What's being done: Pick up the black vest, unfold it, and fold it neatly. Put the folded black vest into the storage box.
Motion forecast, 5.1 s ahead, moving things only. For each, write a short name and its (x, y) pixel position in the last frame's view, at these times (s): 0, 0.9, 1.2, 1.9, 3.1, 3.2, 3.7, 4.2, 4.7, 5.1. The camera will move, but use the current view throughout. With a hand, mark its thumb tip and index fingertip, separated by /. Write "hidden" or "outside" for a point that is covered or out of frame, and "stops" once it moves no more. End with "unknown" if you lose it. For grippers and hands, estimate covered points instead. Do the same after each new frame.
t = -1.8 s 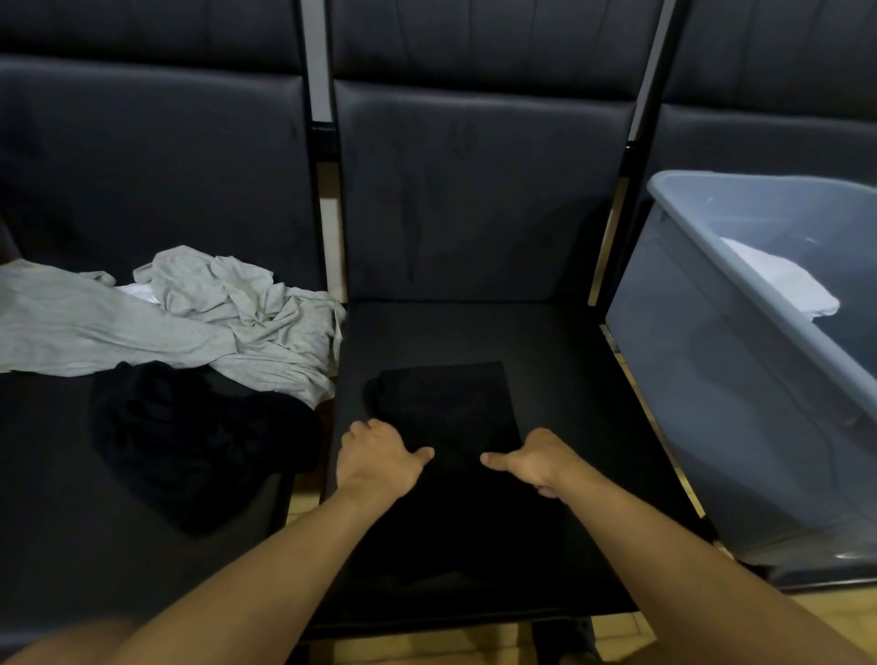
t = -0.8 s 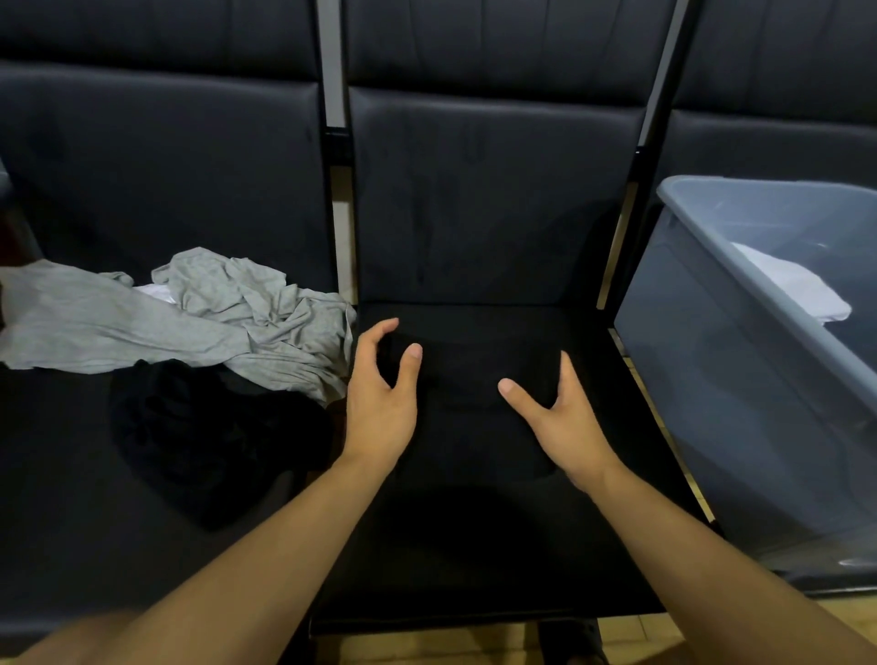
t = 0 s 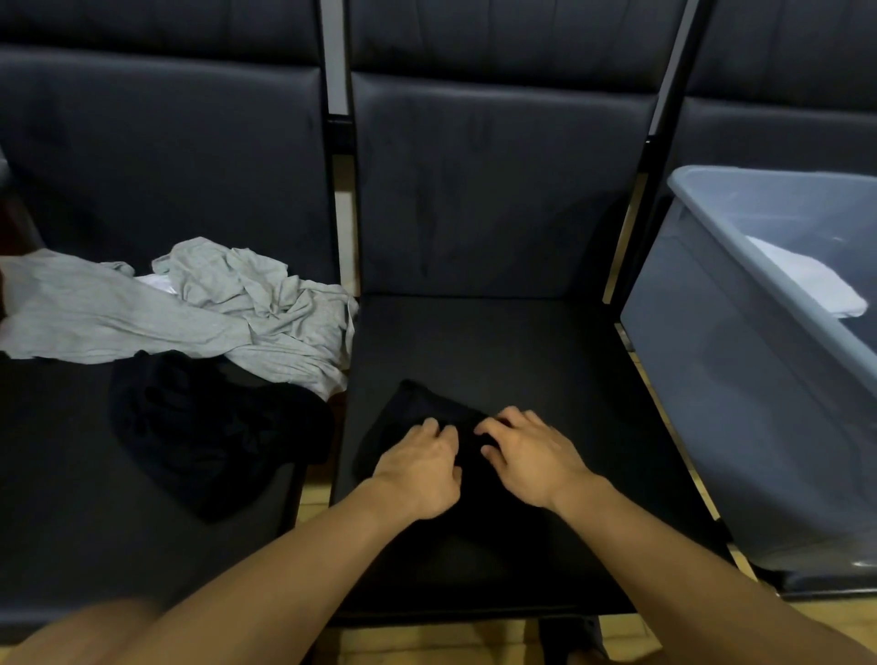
black vest: (459, 466) (464, 439) (476, 405) outside outside hidden hidden hidden hidden hidden
black vest: (210, 431) (210, 431) (210, 431) (210, 431) (210, 431) (210, 431) (210, 431) (221, 427) (267, 427) (378, 426)
left hand: (457, 465)/(452, 442) (452, 421)/(431, 413) (464, 388)/(453, 383) outside/(865, 97) (801, 252)/(818, 255) (695, 265)/(715, 263) (356, 324)/(362, 338) (254, 400)/(226, 386) (343, 354)/(333, 362) (406, 367)/(388, 350)
right hand: (481, 445)/(475, 425) (475, 417)/(489, 412) (496, 384)/(511, 367) outside outside/(874, 253) (805, 240)/(788, 249) (458, 329)/(447, 330) (435, 370)/(427, 374) (375, 403)/(383, 361) (405, 380)/(418, 387)

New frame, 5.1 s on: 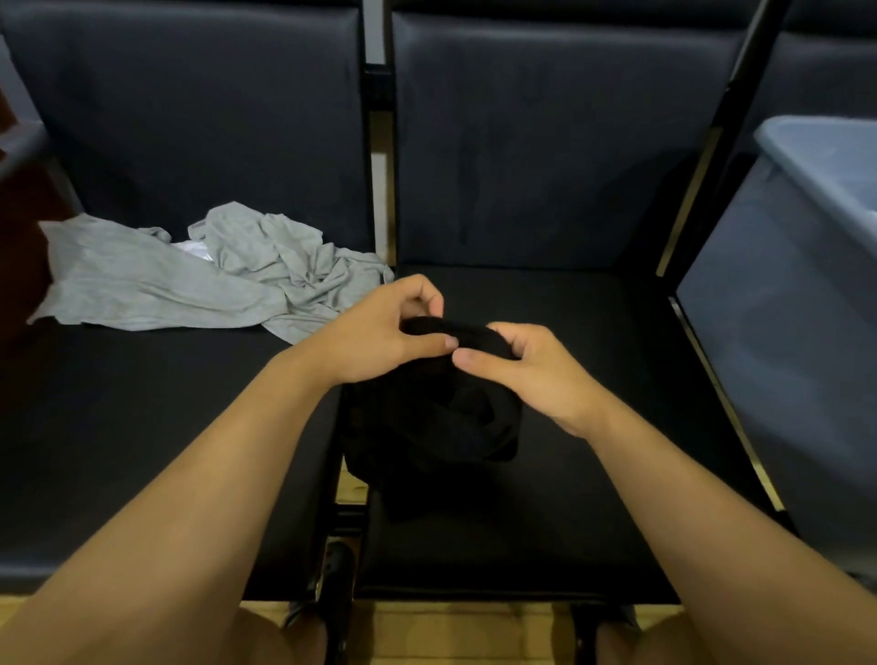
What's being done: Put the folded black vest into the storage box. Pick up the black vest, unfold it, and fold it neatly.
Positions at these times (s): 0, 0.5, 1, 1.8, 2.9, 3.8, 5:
black vest: (430, 409) (466, 404) (516, 329) (528, 192) (557, 350) (534, 443) (513, 418)
left hand: (455, 343)/(436, 326) (446, 317)/(401, 316) (362, 163)/(310, 169) outside (292, 229)/(318, 257) (417, 344)/(377, 375) (522, 344)/(497, 330)
right hand: (455, 358)/(466, 365) (597, 334)/(595, 343) (810, 292)/(836, 284) outside outside/(855, 327) (740, 376)/(767, 378) (534, 323)/(526, 308)

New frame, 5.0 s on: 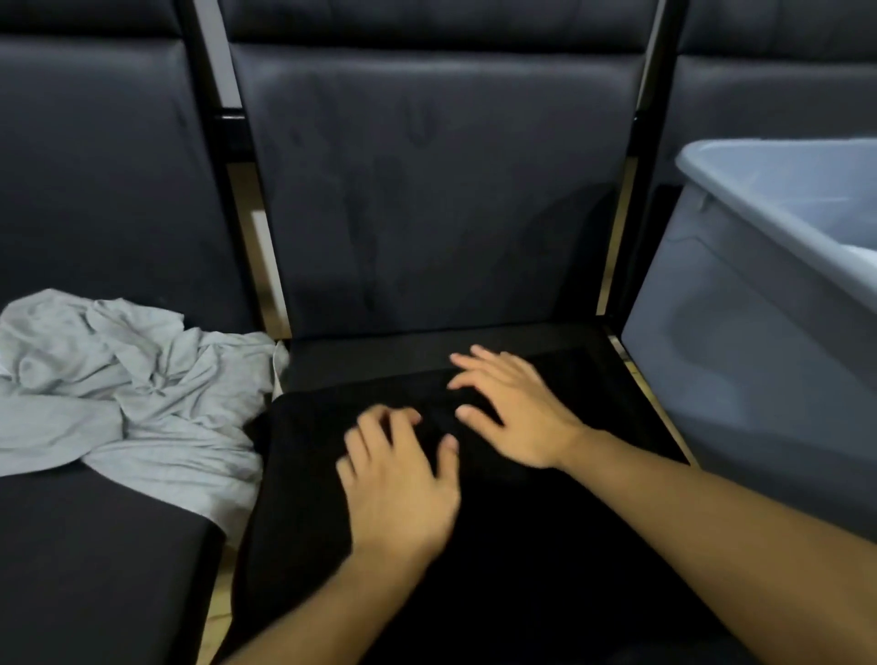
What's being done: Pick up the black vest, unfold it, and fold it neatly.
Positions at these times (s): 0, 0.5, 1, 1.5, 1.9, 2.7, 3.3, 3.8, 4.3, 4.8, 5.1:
black vest: (459, 514) (473, 492) (464, 515) (424, 561) (427, 549) (428, 501) (432, 542) (426, 565) (424, 590) (432, 592) (421, 594)
left hand: (447, 441)/(415, 423) (486, 505)/(433, 452) (434, 513)/(475, 465) (345, 515)/(344, 460) (341, 514)/(282, 504) (344, 493)/(328, 499) (278, 432)/(293, 405) (275, 443)/(280, 387) (327, 526)/(298, 483) (377, 632)/(380, 561) (348, 589)/(368, 516)
right hand: (460, 407)/(452, 384) (453, 439)/(445, 392) (487, 474)/(518, 445) (491, 491)/(559, 478) (500, 499)/(551, 510) (491, 516)/(506, 478) (508, 430)/(533, 394) (524, 419)/(535, 374) (531, 464)/(520, 434) (453, 557)/(449, 508) (460, 573)/(486, 584)

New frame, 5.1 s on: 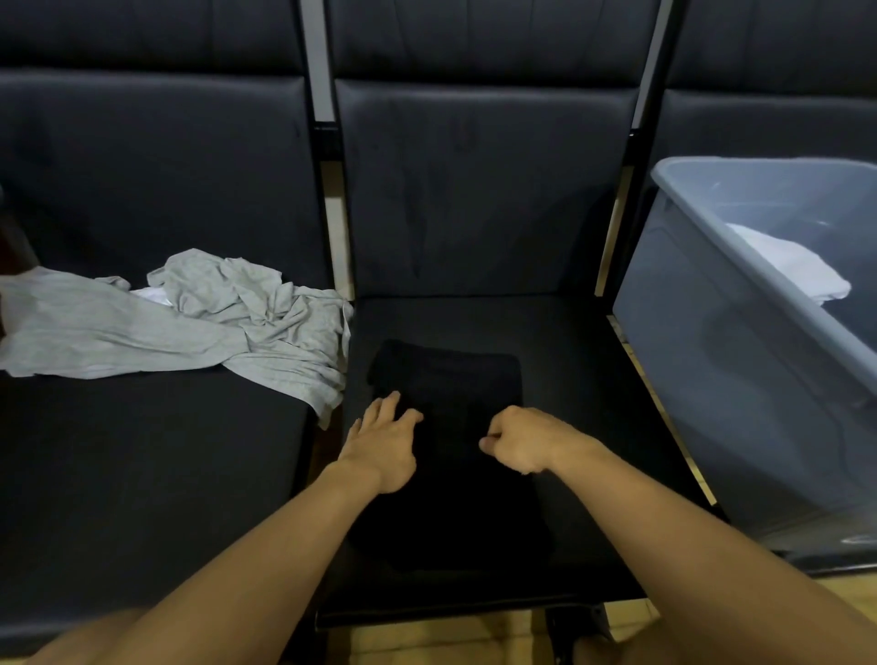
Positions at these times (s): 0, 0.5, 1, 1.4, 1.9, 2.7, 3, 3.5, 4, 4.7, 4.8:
black vest: (452, 455) (454, 449) (459, 430) (457, 398) (475, 440) (463, 434) (464, 433) (481, 399) (815, 266) (867, 402) (867, 402)
left hand: (404, 449)/(417, 411) (432, 425)/(409, 433) (406, 365)/(377, 365) (389, 321)/(370, 306) (416, 405)/(405, 370) (432, 413)/(393, 402) (454, 426)/(430, 432) (480, 371)/(457, 358) (824, 218)/(806, 215) outside outside
right hand: (478, 440)/(495, 453) (480, 446)/(511, 446) (491, 383)/(507, 392) (481, 372)/(505, 332) (506, 426)/(560, 400) (498, 412)/(519, 413) (475, 426)/(498, 430) (505, 382)/(513, 371) (872, 229)/outside outside outside

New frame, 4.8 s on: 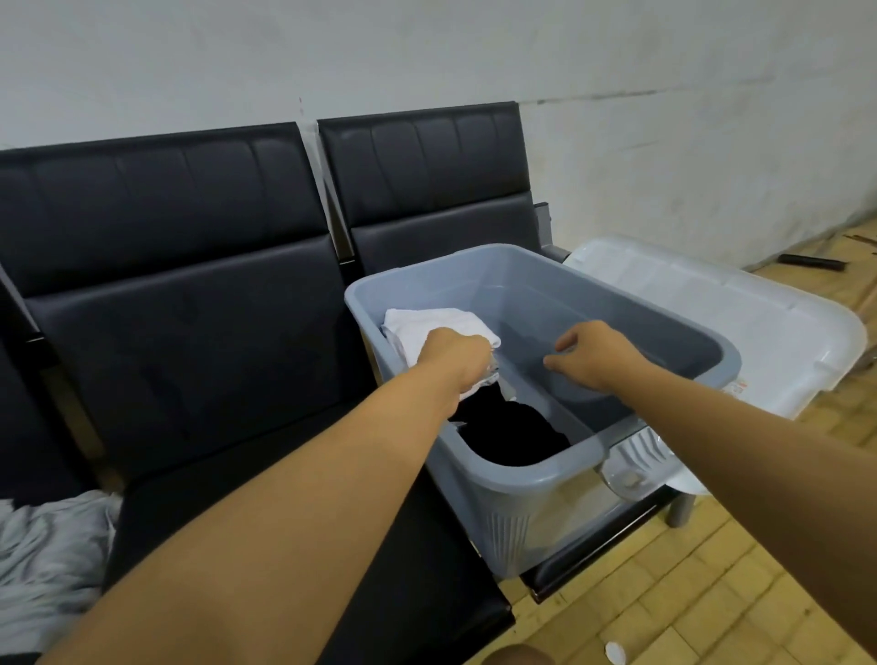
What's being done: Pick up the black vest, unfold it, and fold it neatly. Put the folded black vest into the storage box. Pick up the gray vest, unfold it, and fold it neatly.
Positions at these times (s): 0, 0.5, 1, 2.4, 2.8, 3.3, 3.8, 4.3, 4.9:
gray vest: outside outside outside outside outside outside (21, 557) (35, 591) (46, 560)
left hand: (476, 349)/(473, 350) (297, 400)/(311, 388) (28, 571)/(41, 574) outside outside outside outside outside outside
right hand: (546, 360)/(557, 364) (316, 400)/(302, 401) (96, 567)/(81, 566) outside (31, 424)/(60, 442) (190, 624)/(205, 599) (361, 448)/(367, 463) (339, 453)/(324, 454) (359, 367)/(330, 387)

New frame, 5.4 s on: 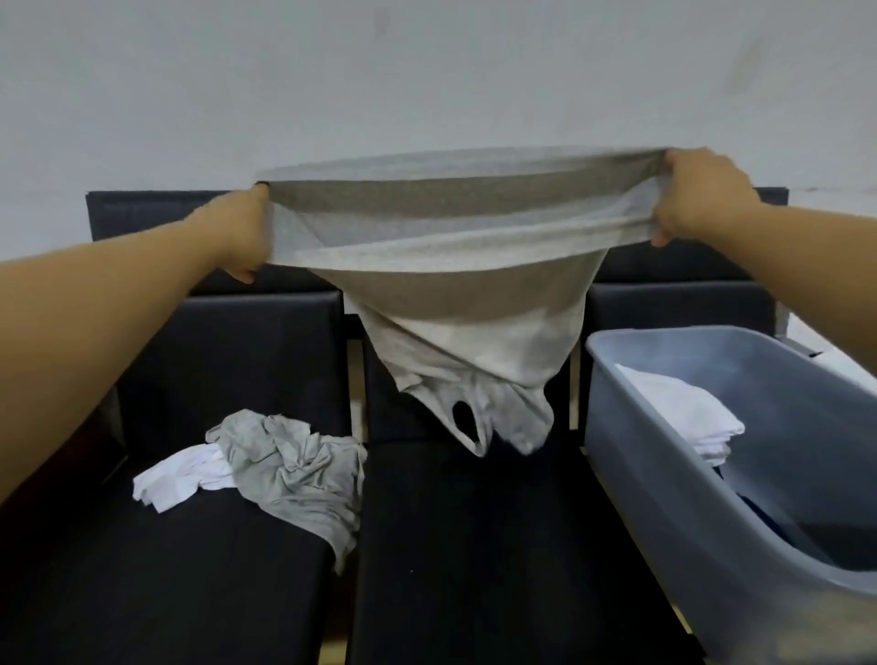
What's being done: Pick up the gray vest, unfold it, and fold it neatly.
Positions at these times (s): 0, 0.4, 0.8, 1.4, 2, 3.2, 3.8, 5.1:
gray vest: (469, 288) (457, 423) (459, 597) (459, 571) (460, 507) (464, 521) (449, 581) (452, 529)
left hand: (254, 264)/(260, 198) (255, 418)/(307, 370) (243, 638)/(268, 645) (290, 550)/(248, 566) (348, 426)/(342, 447) (477, 515)/(456, 486) (423, 563)/(463, 539) (385, 494)/(389, 489)
right hand: (649, 252)/(664, 188) (664, 433)/(608, 397) (718, 636)/(691, 663) (638, 526)/(680, 543) (578, 420)/(588, 437) (470, 467)/(466, 449) (486, 556)/(517, 533) (506, 483)/(504, 489)

